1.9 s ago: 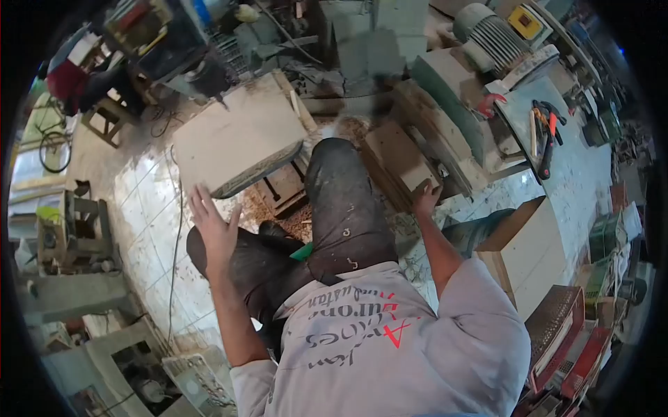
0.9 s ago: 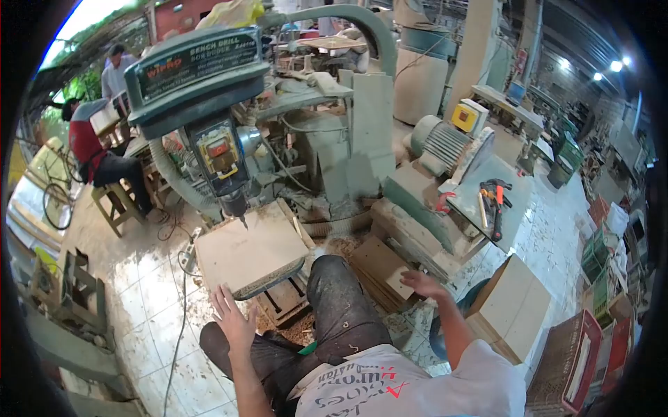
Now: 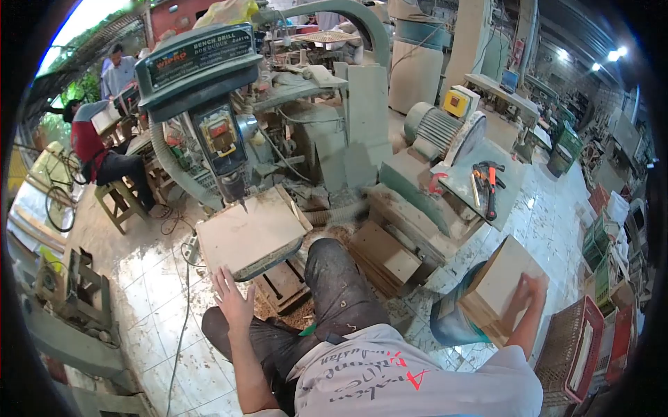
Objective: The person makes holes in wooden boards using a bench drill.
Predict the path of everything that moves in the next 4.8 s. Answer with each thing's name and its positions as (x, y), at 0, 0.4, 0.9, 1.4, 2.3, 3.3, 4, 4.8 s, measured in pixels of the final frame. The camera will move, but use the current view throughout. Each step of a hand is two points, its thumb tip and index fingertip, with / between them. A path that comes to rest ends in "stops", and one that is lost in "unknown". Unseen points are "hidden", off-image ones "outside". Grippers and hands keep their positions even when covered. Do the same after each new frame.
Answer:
rectangular wooden board: (508, 279) (511, 276) (513, 276) (530, 293) (551, 237) (316, 294) (262, 273) (244, 265)
right hand: (526, 271)/(543, 272) (529, 274)/(537, 276) (529, 275)/(549, 279) (543, 277)/(557, 280) (584, 229)/(587, 225) (287, 291)/(269, 275) (312, 267)/(306, 241) (288, 256)/(288, 234)

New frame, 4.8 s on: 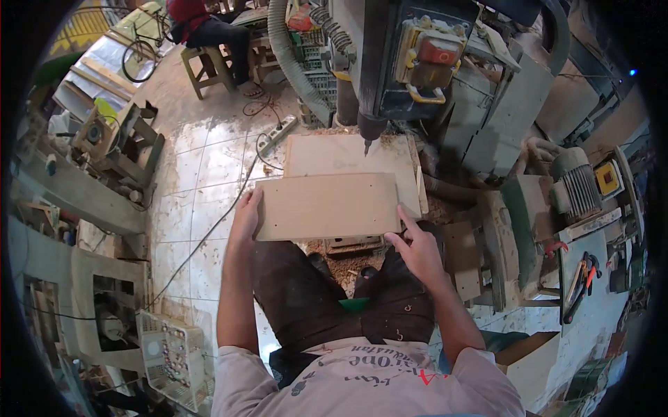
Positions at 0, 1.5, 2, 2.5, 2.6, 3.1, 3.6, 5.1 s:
rectangular wooden board: (327, 206) (327, 192) (324, 192) (321, 192) (321, 193) (323, 183) (324, 182) (318, 181)
drill feed lever with black grip: hidden hidden hidden (495, 25) (491, 25) (529, 36) (532, 53) (499, 80)
left hand: (260, 188)/(268, 192) (343, 226)/(318, 162) unknown
right hand: (389, 237)/(401, 208) outside unknown

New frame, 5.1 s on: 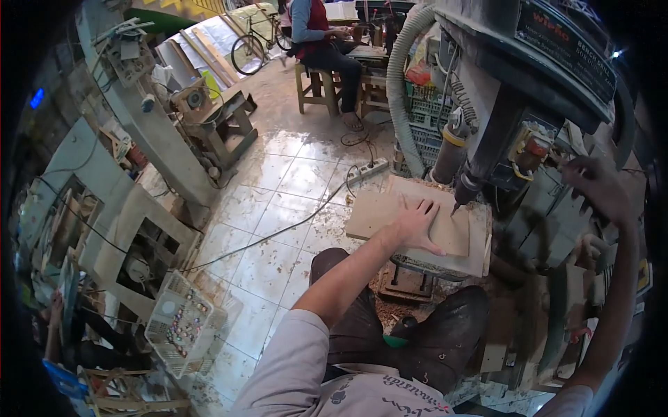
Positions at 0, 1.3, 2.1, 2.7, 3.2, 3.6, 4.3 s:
rectangular wooden board: (409, 221) (419, 225) (421, 224) (420, 222) (420, 221) (417, 211) (413, 204)
drill feed lever with black grip: (569, 171) (524, 220) hidden hidden hidden hidden hidden
right hand: (568, 172)/(573, 171) (519, 223)/(528, 209) (565, 70)/(569, 66) (569, 51)/(566, 55) (580, 54)/(569, 54) (586, 63)/(573, 57) (609, 92)/(605, 78)

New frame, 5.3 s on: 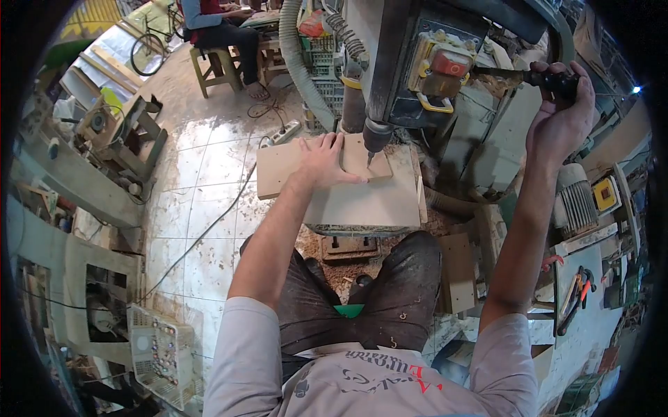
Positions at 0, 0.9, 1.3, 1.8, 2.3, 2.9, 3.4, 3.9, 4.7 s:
rectangular wooden board: (324, 165) (326, 164) (325, 166) hidden hidden (324, 172) (334, 217) (344, 239) (388, 264)
drill feed lever with black grip: (538, 78) (524, 154) (478, 140) (460, 151) (470, 147) (467, 85) hidden hidden hidden
right hand: (584, 84)/(568, 61) (548, 128)/(538, 156) (475, 161)/(482, 149) (455, 164)/(461, 155) (468, 153)/(472, 136) (502, 74)/(473, 69) (410, 236)/(389, 237) (413, 246)/(403, 237) (414, 270)/(427, 245)

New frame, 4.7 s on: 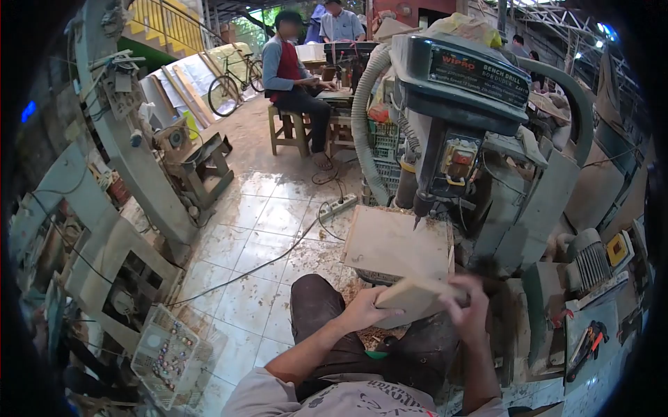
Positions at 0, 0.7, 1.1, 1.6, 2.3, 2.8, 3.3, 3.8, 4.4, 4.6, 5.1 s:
rectangular wooden board: (420, 298) (371, 269) (374, 254) (374, 246) stops
drill feed lever with black grip: hidden hidden hidden (460, 217) (546, 115) (530, 149) (530, 159) (531, 166) (501, 200) (497, 216) (480, 221)
left hand: (399, 312)/(398, 295) (354, 273)/(363, 272) (377, 272)/(380, 288) (402, 274)/(389, 227) (405, 270)/(393, 224) unknown
right hand: (438, 300)/(449, 281) (407, 308)/(416, 289) (416, 278)/(422, 262) (474, 217)/(465, 220) (548, 98)/(535, 91) (556, 134)/(541, 138) (559, 146)/(539, 149) (558, 155)/(538, 159) (492, 195)/(499, 198) (486, 226)/(489, 221) (476, 226)/(477, 221)

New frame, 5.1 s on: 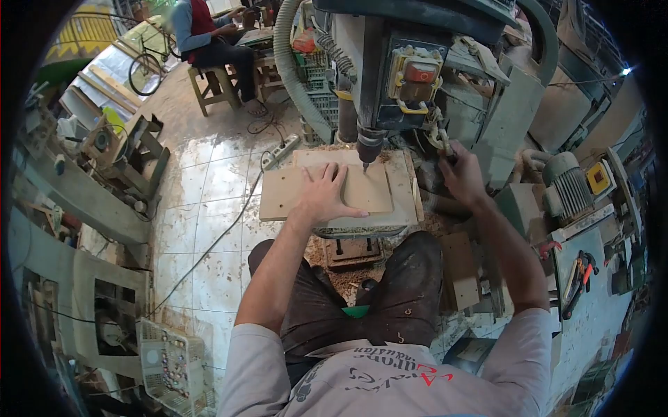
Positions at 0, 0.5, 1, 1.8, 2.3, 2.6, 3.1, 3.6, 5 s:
rectangular wooden board: (326, 191) (327, 191) (330, 189) (330, 187) (331, 188) (331, 186) (326, 177) (323, 169) (324, 169)
drill feed lever with black grip: (447, 150) (445, 150) (505, 33) hidden hidden hidden hidden (505, 29) (513, 81)
left hand: (364, 219)/(340, 165) (364, 219)/(340, 166) (364, 218)/(340, 164) (364, 218)/(340, 165) (364, 216)/(339, 164) (363, 213)/(338, 162) (363, 197)/(336, 150) (362, 191)/(335, 143) (360, 190)/(335, 142)
right hand: (441, 157)/(442, 150) (446, 155)/(447, 145) (515, 21)/(470, 15) outside outside outside outside (525, 6)/outside (556, 88)/(539, 62)

